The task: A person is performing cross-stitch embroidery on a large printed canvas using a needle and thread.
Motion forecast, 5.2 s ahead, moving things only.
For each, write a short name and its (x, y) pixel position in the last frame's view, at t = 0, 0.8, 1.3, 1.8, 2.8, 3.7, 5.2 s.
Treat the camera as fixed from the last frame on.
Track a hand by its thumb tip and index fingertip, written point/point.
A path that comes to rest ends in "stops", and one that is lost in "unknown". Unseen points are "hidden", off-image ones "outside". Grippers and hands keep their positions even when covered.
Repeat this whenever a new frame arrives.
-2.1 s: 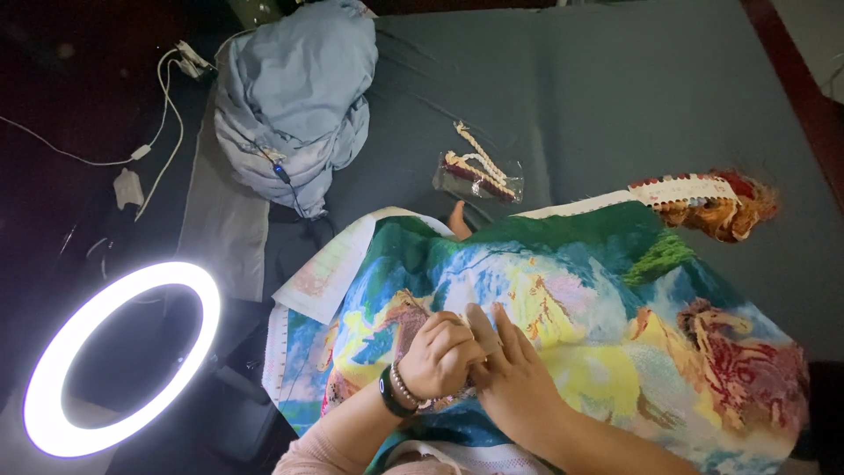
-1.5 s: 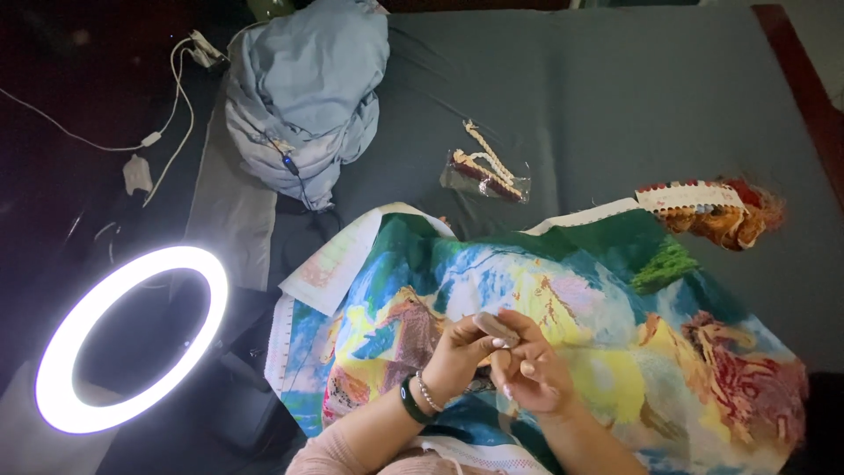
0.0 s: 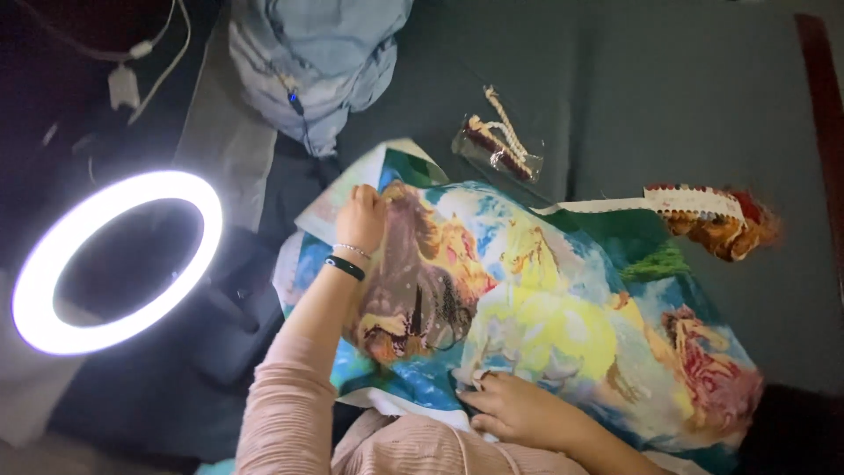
horse-print cross-stitch canvas: (508, 297) (489, 320) (535, 315) (511, 313) (510, 308) (516, 310) (517, 315)
embroidery needle with dark thread: hidden hidden (491, 342) (469, 346) (499, 353) (610, 391) (473, 346)
left hand: (381, 199)/(375, 205) (425, 337)/(438, 352) (461, 376)/(472, 339) (447, 373)/(461, 339) (465, 372)/(471, 345) (447, 375)/(470, 342) (460, 355)/(465, 333)
right hand: (468, 417)/(457, 401) (430, 425)/(427, 406) (500, 355)/(498, 340) (484, 357)/(480, 354) (516, 347)/(510, 345) (639, 437)/(650, 433) (484, 357)/(483, 346)

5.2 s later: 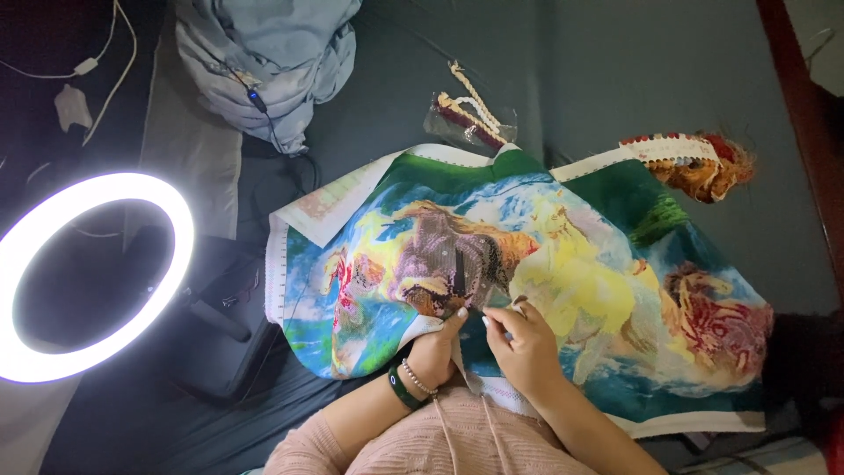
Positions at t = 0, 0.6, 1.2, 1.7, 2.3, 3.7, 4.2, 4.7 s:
embroidery needle with dark thread: (476, 310) (474, 313) (477, 310) (474, 312) (475, 309) (660, 307) (477, 300) (470, 310)
left hand: (463, 325)/(465, 302) (462, 310)/(458, 322) (458, 306)/(450, 299) (468, 310)/(468, 299) (471, 307)/(468, 296) (457, 344)/(464, 315) (454, 335)/(461, 302) (465, 300)/(452, 294)
right hand: (489, 320)/(487, 309) (487, 323)/(482, 313) (489, 315)/(485, 309) (489, 311)/(479, 312) (486, 308)/(477, 311) (678, 337)/(691, 332) (494, 306)/(487, 299) (484, 319)/(478, 315)

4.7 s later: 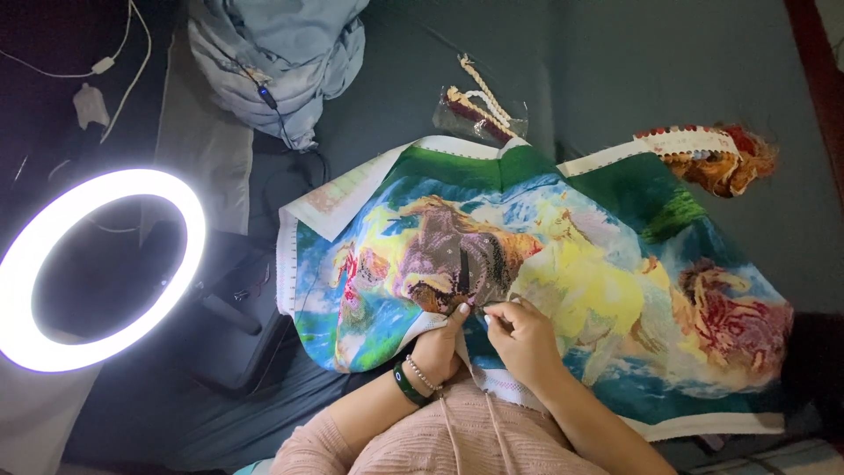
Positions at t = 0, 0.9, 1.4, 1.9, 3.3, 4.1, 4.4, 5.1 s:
embroidery needle with dark thread: (477, 307) (476, 307) (476, 308) (477, 309) (452, 290) (627, 272) (531, 300) (590, 373)
left hand: (472, 297)/(460, 291) (470, 299)/(462, 294) (475, 304)/(470, 301) (472, 305)/(472, 295) (473, 295)/(468, 292) (472, 314)/(468, 307) (459, 340)/(470, 306) (461, 294)/(460, 293)
right hand: (491, 317)/(485, 313) (490, 316)/(483, 313) (491, 310)/(484, 308) (488, 308)/(480, 308) (454, 299)/(458, 299) (644, 287)/(648, 284) (559, 310)/(542, 302) (600, 380)/(596, 390)

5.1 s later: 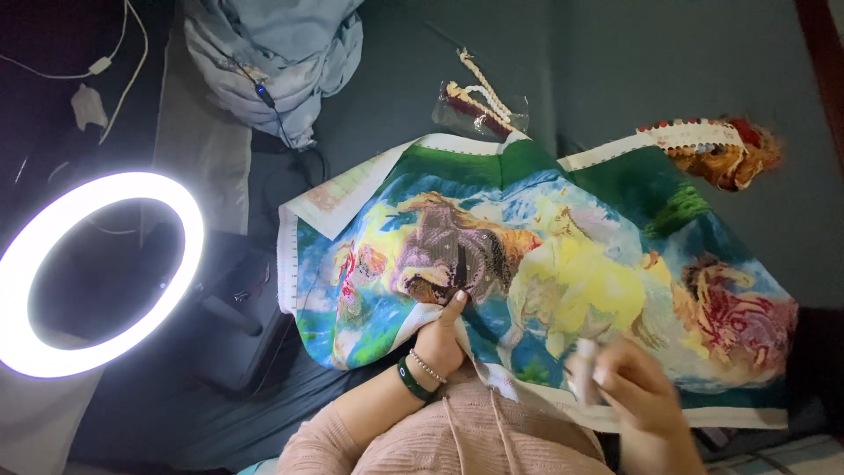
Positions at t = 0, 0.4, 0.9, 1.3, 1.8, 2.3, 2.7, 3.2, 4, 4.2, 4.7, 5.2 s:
embroidery needle with dark thread: (589, 369) (533, 352) (475, 298) (477, 298) (476, 297) (476, 302) (476, 302) (475, 303) (452, 288) (492, 263) (646, 263) (490, 288)
left hand: (461, 291)/(460, 289) (464, 291)/(458, 282) (466, 291)/(462, 288) (466, 292)/(460, 286) (470, 288)/(463, 280) (468, 297)/(463, 289) (468, 300)/(461, 290) (467, 301)/(461, 293) (464, 314)/(470, 297) (481, 289)/(478, 282) (467, 306)/(457, 278) (469, 302)/(457, 307)
right hand: (600, 377)/(596, 387) (542, 372)/(546, 388) (485, 306)/(482, 300) (487, 308)/(483, 303) (487, 304)/(482, 300) (486, 302)/(482, 299) (486, 303)/(482, 302) (483, 303)/(481, 301) (459, 294)/(461, 296) (499, 260)/(492, 264) (653, 271)/(653, 266) (501, 293)/(495, 287)

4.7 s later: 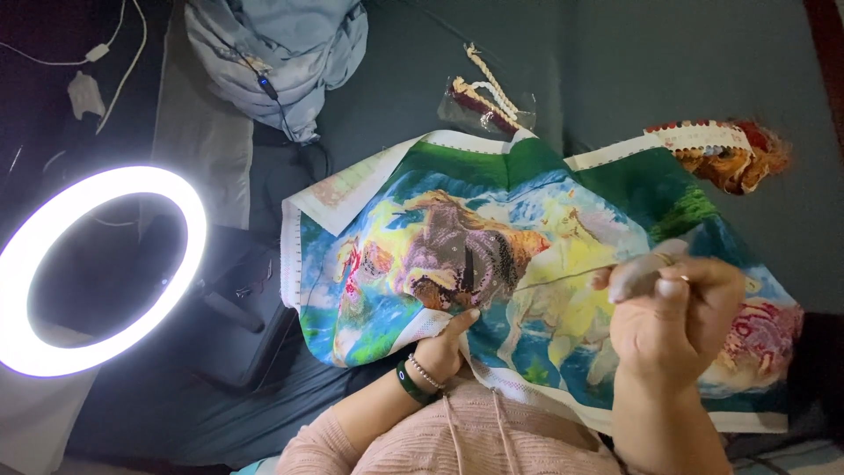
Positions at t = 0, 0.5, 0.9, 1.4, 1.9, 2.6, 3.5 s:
embroidery needle with dark thread: (666, 274) (498, 291) (481, 305) stops
left hand: (473, 309)/(463, 280) (475, 305)/(462, 308) (467, 285)/(456, 293) (466, 286)/(456, 296) (465, 289)/(457, 298) (470, 293)/(459, 308) (469, 296)/(465, 286)
right hand: (673, 283)/(674, 278) (509, 296)/(503, 290) (493, 314)/(489, 308) (490, 315)/(486, 309) (491, 315)/(487, 308) (489, 312)/(486, 307) (493, 305)/(487, 302)

